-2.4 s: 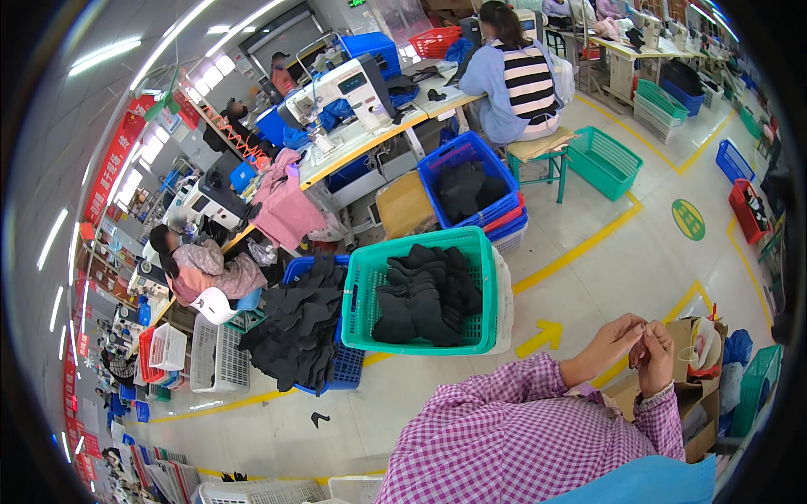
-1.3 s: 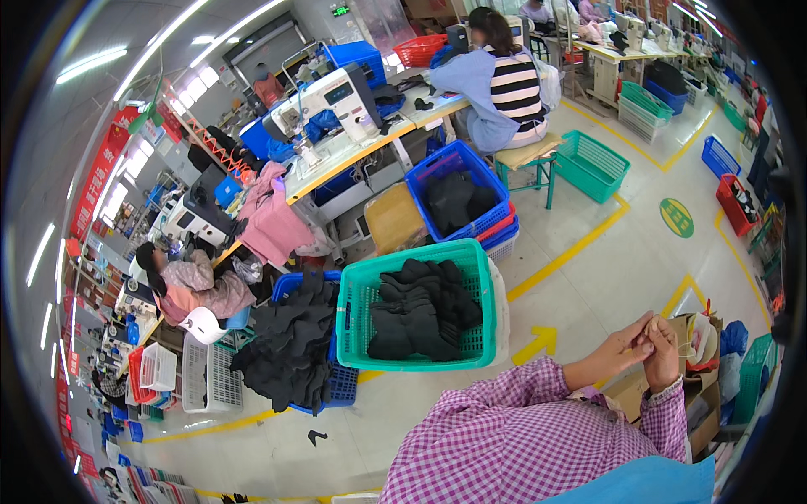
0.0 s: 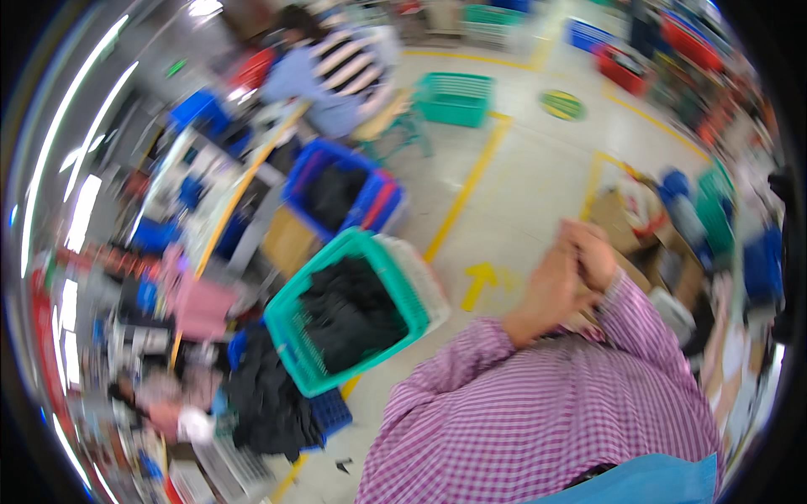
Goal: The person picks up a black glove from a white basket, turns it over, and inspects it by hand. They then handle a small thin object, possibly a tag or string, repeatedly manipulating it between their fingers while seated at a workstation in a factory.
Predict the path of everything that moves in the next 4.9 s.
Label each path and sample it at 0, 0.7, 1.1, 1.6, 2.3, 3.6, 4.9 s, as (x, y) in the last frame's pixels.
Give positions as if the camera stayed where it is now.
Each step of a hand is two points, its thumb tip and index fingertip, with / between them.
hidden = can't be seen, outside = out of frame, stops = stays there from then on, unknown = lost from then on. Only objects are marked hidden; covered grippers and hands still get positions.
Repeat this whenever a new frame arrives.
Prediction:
left hand: (593, 295)/(569, 230) (569, 233)/(563, 227) (556, 217)/(557, 227) (559, 212)/(562, 224) (593, 251)/(593, 259) (581, 226)/(573, 247) (572, 270)/(574, 263)
right hand: (569, 222)/(571, 240) (597, 218)/(560, 241) (562, 241)/(559, 233) (552, 255)/(555, 246) (586, 272)/(576, 253) (581, 275)/(575, 252) (583, 287)/(579, 271)

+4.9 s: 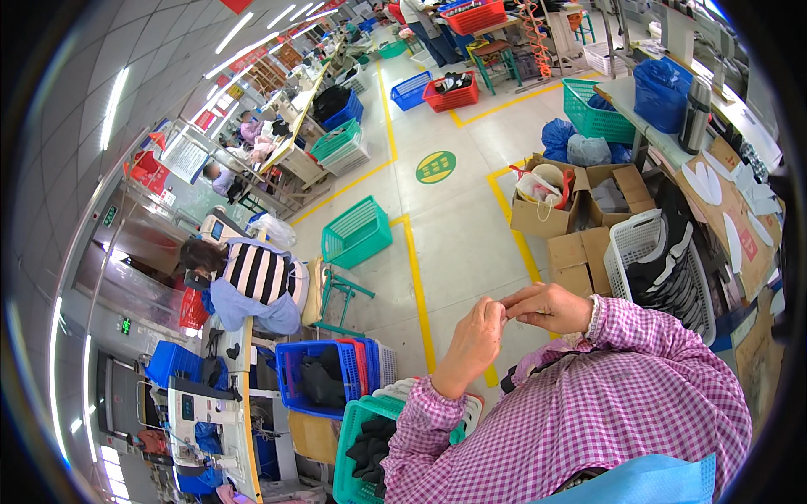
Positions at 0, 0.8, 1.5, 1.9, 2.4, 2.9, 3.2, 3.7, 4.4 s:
left hand: (504, 318)/(499, 313) (508, 302)/(505, 304) (508, 303)/(506, 302) (507, 307)/(506, 308) (511, 298)/(507, 292) (517, 307)/(510, 304) (520, 315)/(515, 311) (476, 293)/(488, 299) (516, 283)/(512, 275)
right hand: (521, 322)/(507, 316) (531, 298)/(512, 290) (527, 302)/(516, 299) (524, 310)/(513, 306) (522, 306)/(511, 299) (529, 313)/(517, 312) (533, 317)/(520, 317) (532, 256)/(540, 272) (535, 248)/(521, 244)

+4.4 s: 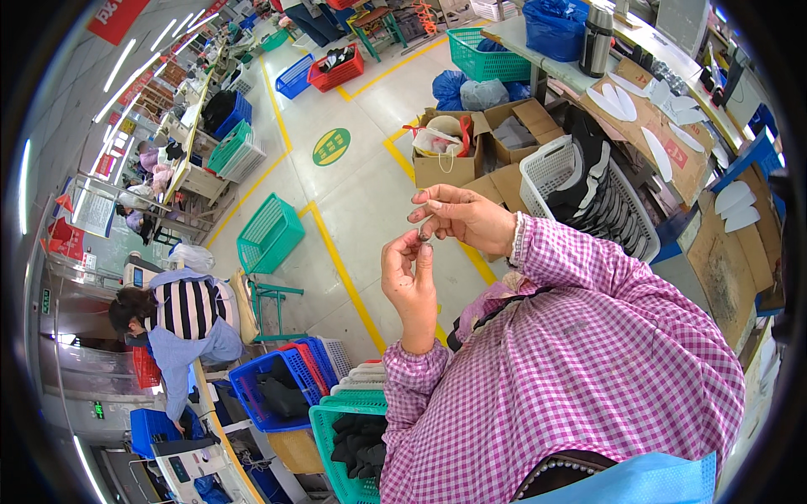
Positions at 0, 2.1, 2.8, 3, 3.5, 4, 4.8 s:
left hand: (421, 244)/(415, 237) (412, 242)/(408, 248) (421, 238)/(406, 229) (414, 236)/(392, 224) (412, 230)/(408, 229) (406, 233)/(402, 241) (411, 241)/(412, 249)
right hand: (433, 202)/(416, 202) (433, 214)/(417, 208) (447, 194)/(423, 191) (450, 184)/(424, 183) (439, 202)/(419, 191) (428, 214)/(414, 197) (426, 230)/(416, 197)

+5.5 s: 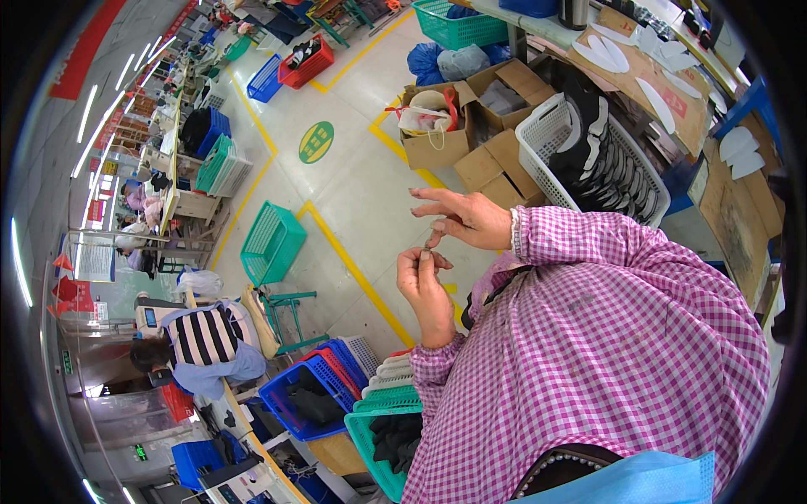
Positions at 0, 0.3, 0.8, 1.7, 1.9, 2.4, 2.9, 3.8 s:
left hand: (423, 250)/(431, 254) (424, 255)/(431, 255) (388, 251)/(428, 223) (412, 252)/(395, 235) (440, 235)/(399, 209) (301, 267)/(321, 235) (313, 266)/(340, 202) (460, 254)/(458, 243)
right hand: (440, 225)/(416, 193) (445, 215)/(426, 188) (438, 232)/(427, 214) (409, 226)/(410, 224) (403, 228)/(390, 220) (418, 157)/(365, 201) (417, 203)/(383, 194) (511, 185)/(508, 204)

